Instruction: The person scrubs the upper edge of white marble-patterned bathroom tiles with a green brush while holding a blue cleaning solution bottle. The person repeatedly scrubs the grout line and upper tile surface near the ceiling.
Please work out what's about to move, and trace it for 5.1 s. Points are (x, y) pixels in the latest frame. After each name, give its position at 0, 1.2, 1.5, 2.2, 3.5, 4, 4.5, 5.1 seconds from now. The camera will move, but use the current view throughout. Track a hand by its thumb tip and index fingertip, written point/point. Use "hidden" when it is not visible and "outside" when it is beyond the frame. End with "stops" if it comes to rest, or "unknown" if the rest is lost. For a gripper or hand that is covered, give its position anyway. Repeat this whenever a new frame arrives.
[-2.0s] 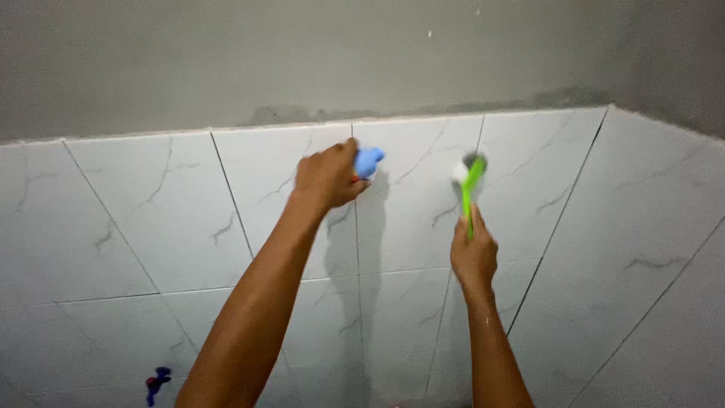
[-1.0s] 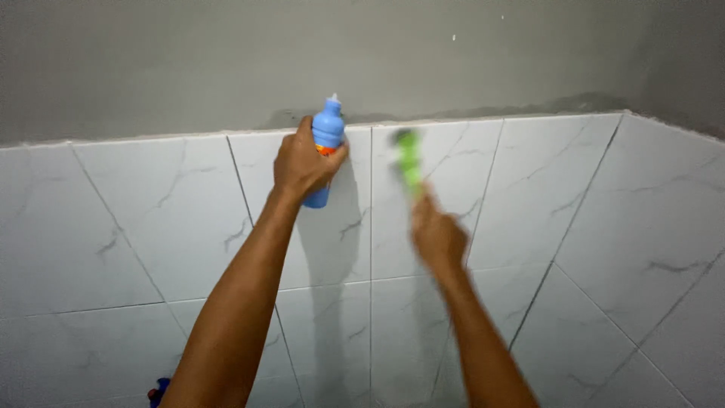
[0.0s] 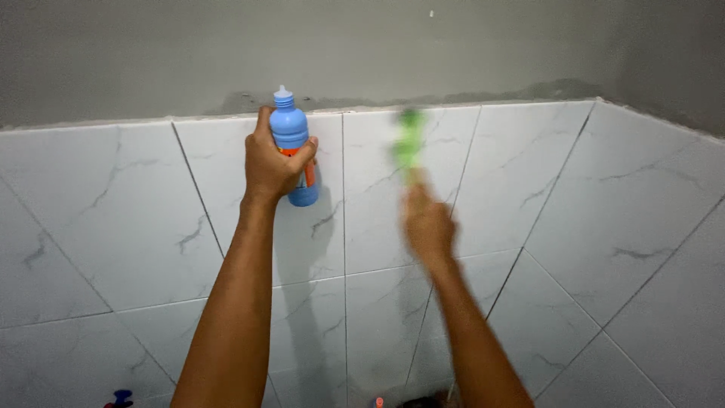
green scrub brush: (409, 153) (359, 189) (371, 259) (394, 245) (410, 278) (383, 149) (362, 169) (361, 236)
right hand: (404, 201)/(416, 189) (367, 224)/(367, 205) (375, 288)/(377, 265) (396, 278)/(402, 256) (413, 304)/(419, 285) (388, 183)/(388, 160) (364, 204)/(366, 183) (365, 269)/(370, 243)

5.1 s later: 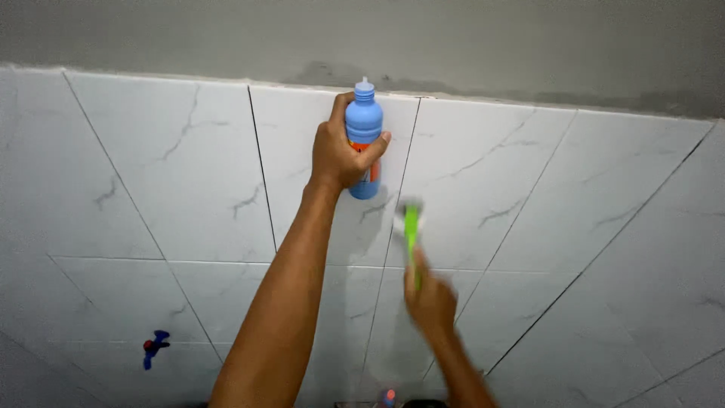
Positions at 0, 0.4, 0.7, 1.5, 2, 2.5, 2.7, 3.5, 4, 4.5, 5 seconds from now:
blue cleaning solution bottle: (364, 142) (367, 142) (371, 143) (374, 142) (369, 141) (371, 140) (373, 138) (365, 137) (407, 145) (405, 151) (403, 150)
green scrub brush: (411, 236) (420, 202) (419, 253) (429, 219) (421, 256) (491, 135) (452, 245) (456, 279) (538, 147) (530, 201) (468, 291)
left hand: (386, 135)/(365, 108) (391, 140)/(371, 108) (394, 140)/(373, 108) (397, 135)/(373, 111) (392, 133)/(371, 111) (395, 134)/(376, 105) (396, 130)/(380, 104) (387, 130)/(367, 105) (431, 145)/(412, 112) (425, 153)/(406, 121) (422, 151)/(401, 132)
right hand: (411, 271)/(420, 246) (421, 240)/(424, 219) (420, 284)/(426, 259) (431, 254)/(440, 227) (422, 294)/(426, 264) (488, 176)/(495, 144) (452, 275)/(460, 250) (456, 311)/(458, 289) (527, 192)/(539, 164) (524, 228)/(531, 209) (470, 319)/(473, 300)

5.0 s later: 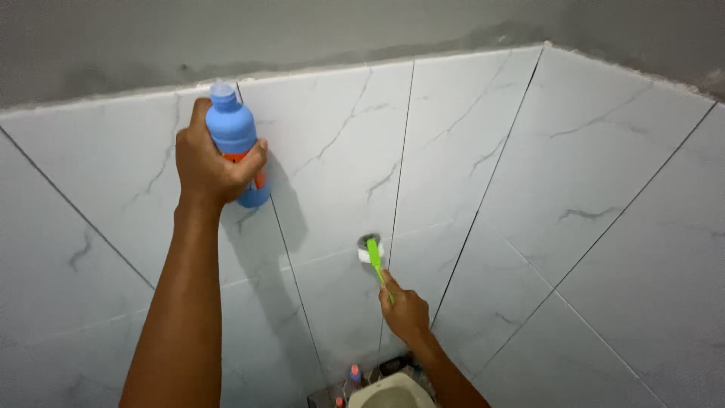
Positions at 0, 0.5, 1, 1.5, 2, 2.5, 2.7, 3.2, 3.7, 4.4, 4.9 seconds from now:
blue cleaning solution bottle: (238, 147) (238, 149) (237, 147) (238, 146) (239, 146) (237, 147) (239, 145) (238, 146) (238, 145) (238, 151) (202, 156)
green scrub brush: (376, 263) (414, 105) (412, 167) (400, 240) (406, 108) (381, 167) (385, 94) (371, 216) (352, 231) (340, 200) (309, 92)
left hand: (260, 143)/(227, 128) (262, 146)/(227, 119) (261, 141)/(227, 122) (264, 138)/(227, 116) (264, 140)/(228, 116) (262, 144)/(228, 116) (264, 142)/(229, 117) (265, 144)/(231, 120) (262, 142)/(229, 120) (262, 147)/(229, 125) (227, 148)/(194, 126)
right hand: (384, 290)/(383, 270) (415, 144)/(419, 121) (418, 199)/(421, 180) (406, 268)/(404, 248) (409, 147)/(411, 123) (388, 201)/(393, 180) (394, 131)/(395, 103) (379, 245)/(380, 224) (360, 263)/(363, 238) (343, 234)/(349, 209) (312, 131)/(316, 104)

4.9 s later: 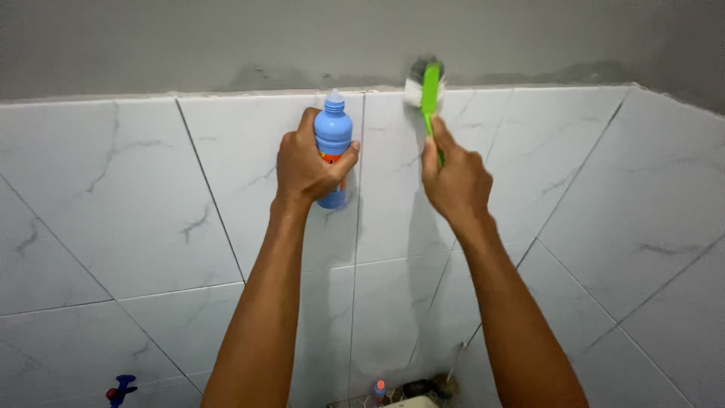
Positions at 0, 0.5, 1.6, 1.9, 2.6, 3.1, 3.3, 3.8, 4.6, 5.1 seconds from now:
blue cleaning solution bottle: (333, 153) (324, 148) (326, 152) (326, 152) (325, 216) (325, 215) (325, 215) (324, 216) stops
green scrub brush: (431, 108) (398, 278) (389, 117) (374, 253) (375, 269) (385, 187) (375, 259) (389, 177) (401, 198) (408, 223)
left hand: (356, 149)/(330, 127) (346, 151)/(323, 126) (349, 148)/(323, 129) (351, 148)/(323, 132) (344, 212)/(317, 201) (344, 214)/(319, 201) (343, 214)/(320, 200) (343, 214)/(318, 200) (340, 219)/(317, 203) (345, 220)/(323, 208)
right hand: (429, 141)/(432, 118) (398, 303)/(401, 286) (391, 157)/(393, 129) (376, 281)/(383, 256) (375, 293)/(380, 275) (383, 218)/(389, 195) (373, 286)/(380, 264) (386, 205)/(395, 183) (400, 230)/(405, 206) (409, 249)/(413, 228)

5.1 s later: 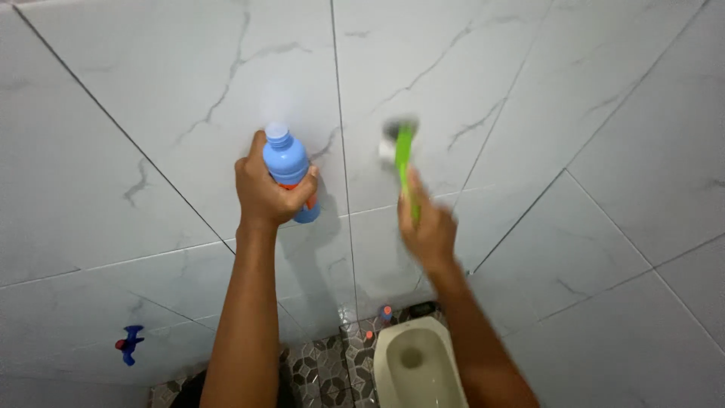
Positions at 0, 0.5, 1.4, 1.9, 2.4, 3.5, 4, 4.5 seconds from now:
green scrub brush: (404, 165) (391, 246) (419, 176) (404, 243) (404, 133) (365, 215) (383, 252) (395, 172)
right hand: (406, 198)/(410, 171) (391, 270)/(392, 250) (422, 208)/(425, 182) (403, 266)/(406, 250) (403, 172)/(408, 141) (373, 250)/(373, 219) (394, 287)/(388, 267) (394, 227)/(398, 196)

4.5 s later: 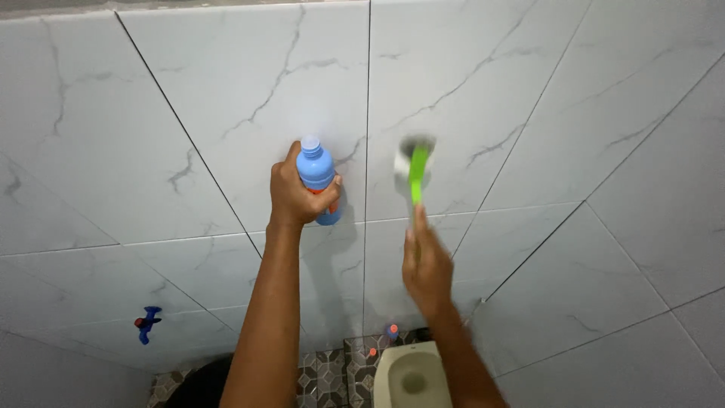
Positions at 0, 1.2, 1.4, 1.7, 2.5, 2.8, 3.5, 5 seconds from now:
green scrub brush: (417, 182) (388, 175) (387, 165) (377, 254) (379, 236) (385, 130) (426, 133) (452, 154)
right hand: (410, 234)/(417, 205) (392, 220)/(396, 192) (389, 212)/(391, 185) (379, 288)/(379, 267) (380, 273)/(382, 247) (385, 184)/(389, 150) (425, 184)/(430, 150) (446, 200)/(453, 173)

